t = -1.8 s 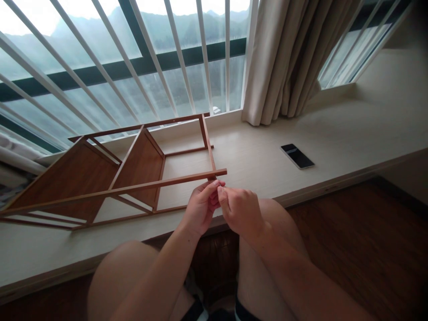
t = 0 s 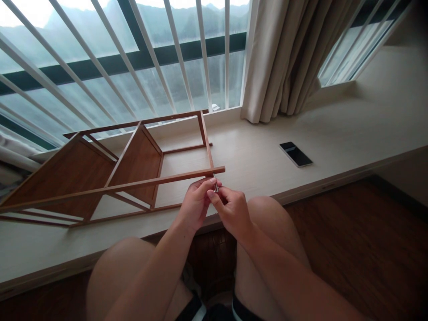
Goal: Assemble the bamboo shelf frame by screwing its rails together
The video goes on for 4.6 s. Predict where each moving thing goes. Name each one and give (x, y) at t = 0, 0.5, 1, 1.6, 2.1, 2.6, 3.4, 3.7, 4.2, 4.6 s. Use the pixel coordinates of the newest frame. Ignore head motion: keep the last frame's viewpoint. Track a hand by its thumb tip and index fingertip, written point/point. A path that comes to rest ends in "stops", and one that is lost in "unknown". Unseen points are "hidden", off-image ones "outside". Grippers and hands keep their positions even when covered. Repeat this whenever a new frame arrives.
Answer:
right hand: (210, 192)/(219, 206) (214, 189)/(220, 199) (220, 190)/(227, 195) (219, 187)/(226, 197) (221, 186)/(220, 207) (220, 187)/(212, 212) (208, 191)/(215, 208) (209, 190)/(217, 207) (215, 188)/(217, 200) (215, 186)/(219, 195)

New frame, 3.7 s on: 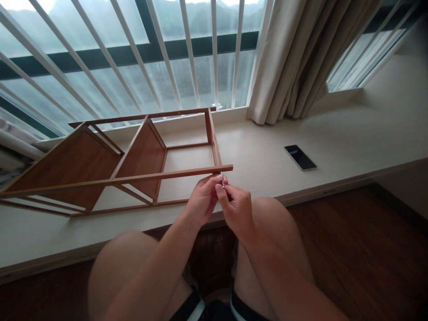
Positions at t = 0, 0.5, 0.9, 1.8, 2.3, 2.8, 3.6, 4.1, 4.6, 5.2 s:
left hand: (223, 177)/(226, 182) (223, 175)/(227, 180) (224, 175)/(228, 179) (220, 177)/(228, 178) (231, 183)/(236, 177) (233, 182)/(236, 181) (224, 174)/(229, 180) (224, 177)/(230, 183) (222, 176)/(226, 181) (221, 176)/(225, 180)
right hand: (218, 187)/(223, 204) (223, 185)/(223, 197) (223, 183)/(226, 193) (224, 185)/(225, 193) (226, 184)/(226, 191) (226, 183)/(221, 200) (228, 182)/(214, 190) (221, 187)/(215, 205) (216, 187)/(220, 194) (216, 185)/(221, 193)

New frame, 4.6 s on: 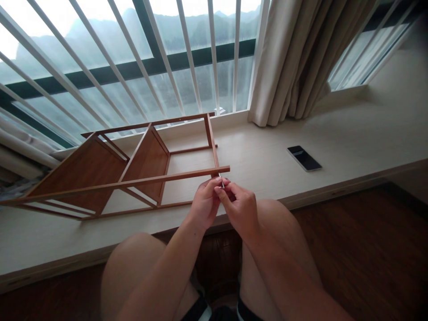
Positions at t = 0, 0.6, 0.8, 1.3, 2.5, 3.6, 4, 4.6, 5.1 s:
right hand: (217, 189)/(222, 196) (217, 188)/(223, 196) (217, 187)/(223, 196) (224, 184)/(224, 189) (215, 188)/(217, 203) (220, 184)/(225, 196) (221, 184)/(228, 194) (221, 183)/(229, 191) (223, 181)/(228, 192)

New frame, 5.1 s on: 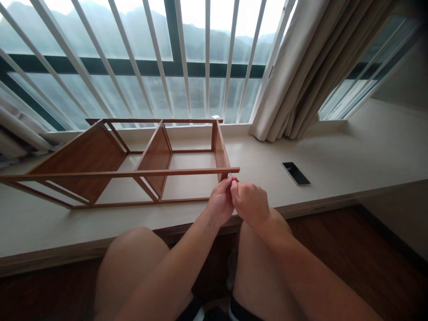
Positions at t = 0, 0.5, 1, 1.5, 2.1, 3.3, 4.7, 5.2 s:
small silver hex key: (231, 177) (230, 180) (229, 182) (229, 179) (228, 181) (229, 179) (229, 187) (232, 186)
right hand: (235, 183)/(236, 194) (234, 182)/(233, 196) (232, 182)/(231, 200) (230, 185)/(232, 202) (228, 186)/(232, 199) (232, 182)/(231, 194) (233, 192)/(233, 212) (236, 191)/(236, 211)

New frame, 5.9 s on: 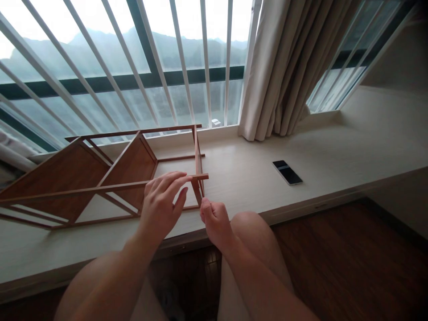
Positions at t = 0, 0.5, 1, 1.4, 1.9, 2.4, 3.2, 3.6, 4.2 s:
small silver hex key: (201, 192) (198, 192) (202, 197) (202, 195) (201, 196) (200, 195) (198, 198) (196, 201) (203, 195)
left hand: (187, 189)/(194, 178) (188, 183)/(201, 172) (189, 192)/(203, 178) (190, 191)/(203, 178) (190, 191)/(203, 177) (190, 190)/(203, 177) (191, 188)/(203, 177) (194, 190)/(203, 176) (198, 191)/(203, 176)
right hand: (203, 199)/(206, 221) (202, 198)/(208, 218) (202, 204)/(208, 223) (202, 203)/(207, 222) (201, 202)/(205, 221) (202, 199)/(199, 222) (199, 205)/(196, 230) (194, 209)/(198, 227) (201, 202)/(204, 216)

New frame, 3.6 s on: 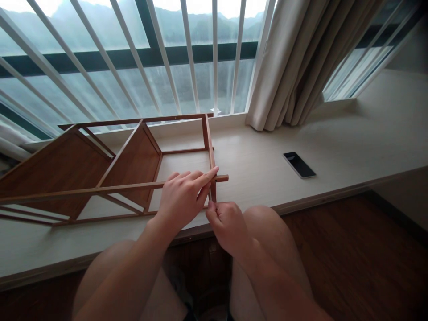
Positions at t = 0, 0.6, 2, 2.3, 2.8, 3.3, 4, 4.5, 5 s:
small silver hex key: (211, 196) (217, 189) (214, 191) (214, 192) (215, 192) (217, 191) (216, 193) (217, 198) (211, 199)
left hand: (209, 184)/(218, 169) (214, 186)/(218, 169) (209, 185)/(217, 171) (209, 184)/(217, 173) (207, 185)/(215, 172) (205, 194)/(211, 201) (214, 191)/(222, 194) (216, 194)/(223, 198) (210, 193)/(217, 196)
right hand: (209, 205)/(215, 225) (216, 197)/(219, 212) (215, 197)/(220, 218) (216, 199)/(219, 222) (216, 198)/(217, 222) (218, 199)/(232, 210) (219, 203)/(231, 212) (220, 206)/(222, 219) (231, 215)/(225, 223)

